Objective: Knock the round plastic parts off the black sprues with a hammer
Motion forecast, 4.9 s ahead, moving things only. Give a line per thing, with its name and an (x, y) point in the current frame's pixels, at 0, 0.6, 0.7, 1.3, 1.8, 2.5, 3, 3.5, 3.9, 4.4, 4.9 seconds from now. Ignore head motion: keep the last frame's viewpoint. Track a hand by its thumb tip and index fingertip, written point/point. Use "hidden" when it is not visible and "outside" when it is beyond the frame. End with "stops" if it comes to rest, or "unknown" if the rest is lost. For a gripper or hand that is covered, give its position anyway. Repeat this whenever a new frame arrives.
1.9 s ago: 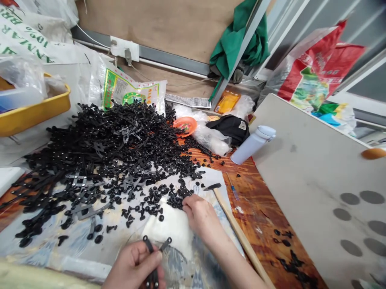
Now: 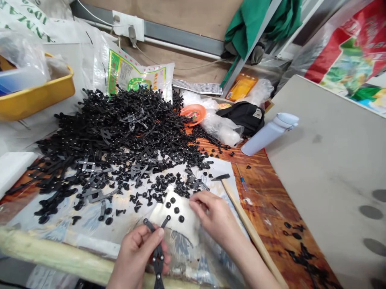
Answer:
wooden-handled hammer: (246, 221) (242, 204) (242, 206) (241, 218) (242, 233) (226, 227) (221, 226) (223, 226) (225, 222) (217, 217) (210, 220)
black plastic scissor linkage: (157, 253) (177, 250) (177, 249) (180, 253) (179, 254) (167, 250) (176, 224) (178, 221) (177, 221) (172, 224) (171, 223)
round black plastic cap: (182, 219) (182, 219) (182, 219) (182, 219) (182, 219) (182, 227) (186, 237) (184, 235) (184, 237) (178, 239) (176, 239)
left hand: (167, 226)/(161, 236) (187, 223)/(180, 232) (188, 223)/(180, 231) (191, 226)/(182, 235) (188, 225)/(180, 239) (179, 225)/(170, 242) (183, 220)/(172, 236) (185, 218)/(171, 233) (185, 218)/(172, 231) (179, 219)/(170, 227) (177, 220)/(168, 226)
right hand: (198, 201)/(194, 204) (236, 205)/(230, 208) (236, 209)/(228, 211) (233, 224)/(221, 212) (236, 248)/(224, 215) (222, 236)/(208, 214) (221, 236)/(206, 213) (222, 237)/(206, 214) (224, 233)/(208, 207) (223, 233)/(205, 205) (216, 234)/(199, 206)

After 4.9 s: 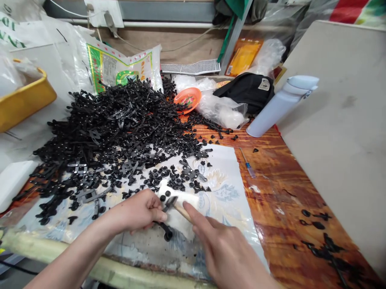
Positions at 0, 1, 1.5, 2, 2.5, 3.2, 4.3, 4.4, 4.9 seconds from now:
wooden-handled hammer: (191, 218) (203, 230) (185, 220) (173, 194) (192, 200) (195, 217) (177, 203) stops
black plastic scissor linkage: (158, 221) (162, 218) (157, 271) (154, 239) (162, 239) (165, 238) stops
left hand: (166, 217)/(154, 224) (154, 225)/(157, 228) (170, 230)/(171, 264) (160, 216)/(153, 236) (168, 214)/(161, 235) (172, 212)/(164, 229) stops
right hand: (205, 230)/(186, 201) (179, 239)/(184, 228) (158, 263)/(166, 257) (173, 201)/(169, 204) (187, 205)/(189, 214) (201, 226)/(188, 201) (176, 215)/(172, 212) stops

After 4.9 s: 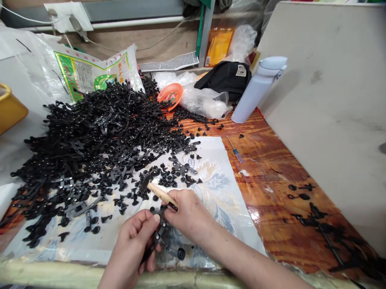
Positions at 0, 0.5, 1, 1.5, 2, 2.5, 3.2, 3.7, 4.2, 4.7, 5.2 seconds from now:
wooden-handled hammer: (168, 200) (187, 207) (197, 215) (170, 206) (173, 205) (168, 199) (167, 198) (168, 198) (168, 198) (168, 198) (180, 203)
black plastic scissor linkage: (157, 235) (158, 236) (156, 237) (158, 256) (136, 250) (139, 234) (147, 225) (148, 225) (146, 223) stops
left hand: (161, 211)/(156, 229) (163, 212)/(156, 231) (162, 214)/(155, 230) (163, 233)/(155, 249) (148, 235)/(151, 242) (149, 215)/(149, 222) (156, 207)/(153, 213) (159, 206)/(155, 215) (154, 205)/(152, 213) (157, 206)/(154, 214) (156, 205)/(151, 216)
right hand: (170, 212)/(166, 211) (192, 217)/(175, 193) (199, 230)/(180, 202) (165, 224)/(166, 221) (156, 221)/(160, 218) (169, 211)/(163, 209) (169, 207)/(165, 212) (168, 209)/(165, 211) (168, 208)/(164, 209) (167, 209)/(165, 211) (180, 206)/(168, 198)

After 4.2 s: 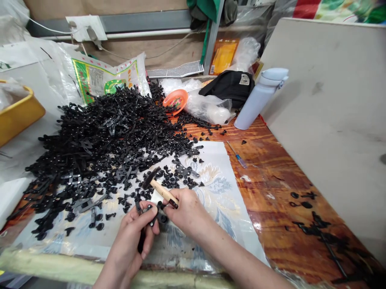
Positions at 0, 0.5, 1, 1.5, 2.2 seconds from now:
wooden-handled hammer: (170, 198) (170, 198) (183, 203) (183, 215) (196, 215)
right hand: (170, 208)/(166, 209) (169, 209)/(167, 211) (183, 205)/(171, 198) (189, 221)/(175, 204) (195, 226)/(177, 200)

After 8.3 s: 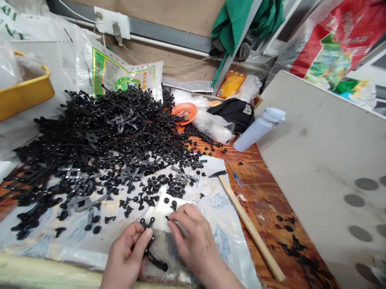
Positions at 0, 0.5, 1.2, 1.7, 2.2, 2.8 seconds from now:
wooden-handled hammer: (244, 217) (244, 217) (240, 199) (231, 228) (226, 234) (206, 230)
black plastic scissor linkage: (148, 246) (147, 246) (167, 251) (171, 247) (167, 247) (164, 247)
left hand: (156, 225)/(145, 241) (153, 228)/(146, 239) (174, 227)/(164, 245) (179, 222)/(168, 240) (177, 221)/(165, 239) (172, 221)/(162, 238)
right hand: (175, 222)/(170, 222) (183, 216)/(180, 217) (236, 200)/(230, 197) (223, 234)/(216, 236) (221, 241)/(207, 215) (212, 240)/(195, 214)

